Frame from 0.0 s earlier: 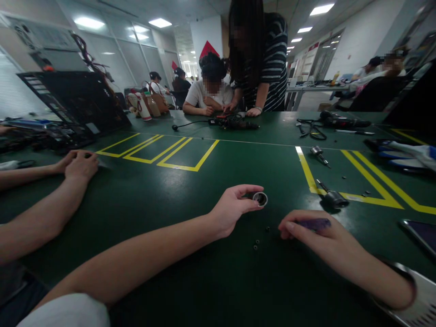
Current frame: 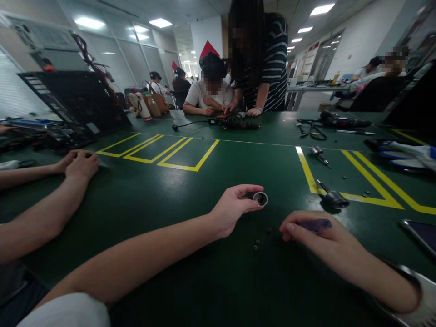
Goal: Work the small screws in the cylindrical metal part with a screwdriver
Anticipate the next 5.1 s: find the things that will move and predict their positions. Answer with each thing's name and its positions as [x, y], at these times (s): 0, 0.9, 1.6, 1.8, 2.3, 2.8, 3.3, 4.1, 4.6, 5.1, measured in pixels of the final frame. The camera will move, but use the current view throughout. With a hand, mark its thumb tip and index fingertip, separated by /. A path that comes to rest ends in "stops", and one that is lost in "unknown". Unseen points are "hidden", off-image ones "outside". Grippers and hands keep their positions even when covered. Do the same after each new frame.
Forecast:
cylindrical metal part: [260, 199] [261, 203] [260, 205] [261, 207] [256, 198] [257, 197] [263, 205] [262, 208] stops
purple-handled screwdriver: [309, 225] [303, 241] [305, 252] [301, 250] [298, 230] [298, 263] [305, 247] [303, 253] [300, 254] [299, 254]
left hand: [261, 205]/[264, 190] [265, 209]/[266, 194] [263, 208]/[266, 199] [264, 208]/[267, 199] [258, 201]/[260, 190] [259, 203]/[261, 189] [267, 210]/[270, 196] stops
right hand: [282, 224]/[277, 235] [285, 237]/[269, 220] [287, 248]/[268, 228] [285, 247]/[267, 230] [277, 224]/[276, 240] [282, 257]/[265, 252] [288, 239]/[275, 226] [286, 244]/[272, 230] [285, 244]/[268, 231] [287, 244]/[269, 231]

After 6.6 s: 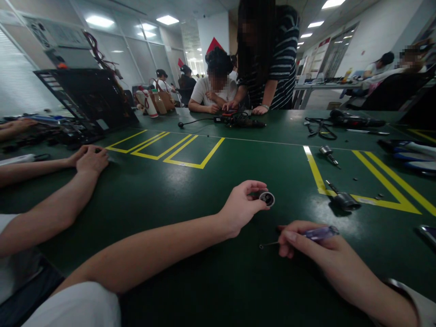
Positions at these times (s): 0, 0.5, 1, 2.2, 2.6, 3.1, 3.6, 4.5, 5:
cylindrical metal part: [267, 199] [268, 200] [274, 209] [270, 205] [251, 180] [243, 181] [242, 182] [246, 187] [245, 185]
purple-handled screwdriver: [307, 236] [314, 266] [320, 249] [329, 242] [324, 208] [278, 192] [280, 204] [280, 204] [277, 196]
small dark screw: [262, 246] [262, 226] hidden hidden hidden hidden hidden hidden hidden
left hand: [270, 208]/[268, 189] [268, 204]/[271, 190] [275, 211]/[281, 197] [278, 220]/[280, 193] [259, 192]/[257, 175] [259, 189]/[249, 183] [257, 186]/[247, 187] stops
right hand: [286, 231]/[282, 247] [293, 258]/[278, 250] [297, 239]/[285, 225] [301, 230]/[291, 221] [305, 200]/[293, 204] [275, 185]/[272, 189] [272, 199]/[262, 198] [268, 199]/[259, 200] [272, 193]/[263, 196]

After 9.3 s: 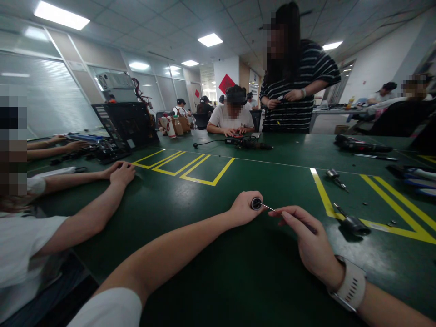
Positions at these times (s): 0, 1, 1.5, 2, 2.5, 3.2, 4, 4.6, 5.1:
cylindrical metal part: [256, 203] [260, 209] [259, 209] [259, 208] [257, 204] [258, 205] [261, 210] [260, 211] [256, 203]
purple-handled screwdriver: [285, 216] [289, 224] [290, 224] [284, 218] [280, 214] [282, 216] [292, 221] [289, 222] [281, 214]

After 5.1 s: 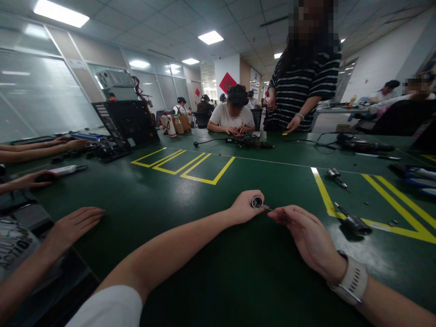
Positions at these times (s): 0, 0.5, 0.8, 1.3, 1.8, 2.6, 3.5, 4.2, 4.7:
cylindrical metal part: [257, 202] [258, 204] [257, 203] [258, 202] [260, 206] [265, 200] [265, 206] [263, 204] [259, 202]
purple-handled screwdriver: [282, 213] [280, 215] [282, 215] [299, 214] [297, 209] [301, 209] [303, 211] [309, 212] [288, 213]
left hand: [269, 210]/[261, 207] [269, 210]/[262, 209] [270, 211]/[262, 208] [274, 210]/[265, 207] [271, 208]/[267, 211] [285, 244]/[275, 225] [266, 200]/[270, 207] [267, 212]/[269, 206] [261, 204]/[262, 203]
right hand: [286, 207]/[280, 212] [280, 211]/[272, 214] [284, 207]/[277, 210] [287, 205]/[284, 210] [301, 201]/[301, 205] [295, 202]/[297, 203] [287, 204]/[287, 201] [301, 201]/[298, 206] [276, 210]/[270, 204]

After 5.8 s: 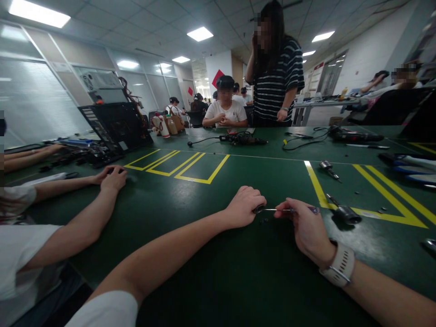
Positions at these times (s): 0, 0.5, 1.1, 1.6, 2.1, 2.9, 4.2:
cylindrical metal part: [259, 209] [257, 207] [256, 204] [235, 184] [252, 195] [256, 194] [257, 195]
purple-handled screwdriver: [293, 210] [292, 213] [293, 205] [263, 217] [283, 200] [286, 197] [299, 199]
left hand: [260, 208]/[262, 209] [255, 208]/[261, 208] [262, 210]/[261, 204] [246, 187]/[241, 181] [254, 201]/[255, 185] stops
right hand: [284, 197]/[279, 206] [285, 198]/[282, 210] [287, 196]/[282, 202] [260, 222]/[256, 220] [286, 204]/[277, 205] [280, 198]/[275, 194] [295, 187]/[292, 201]

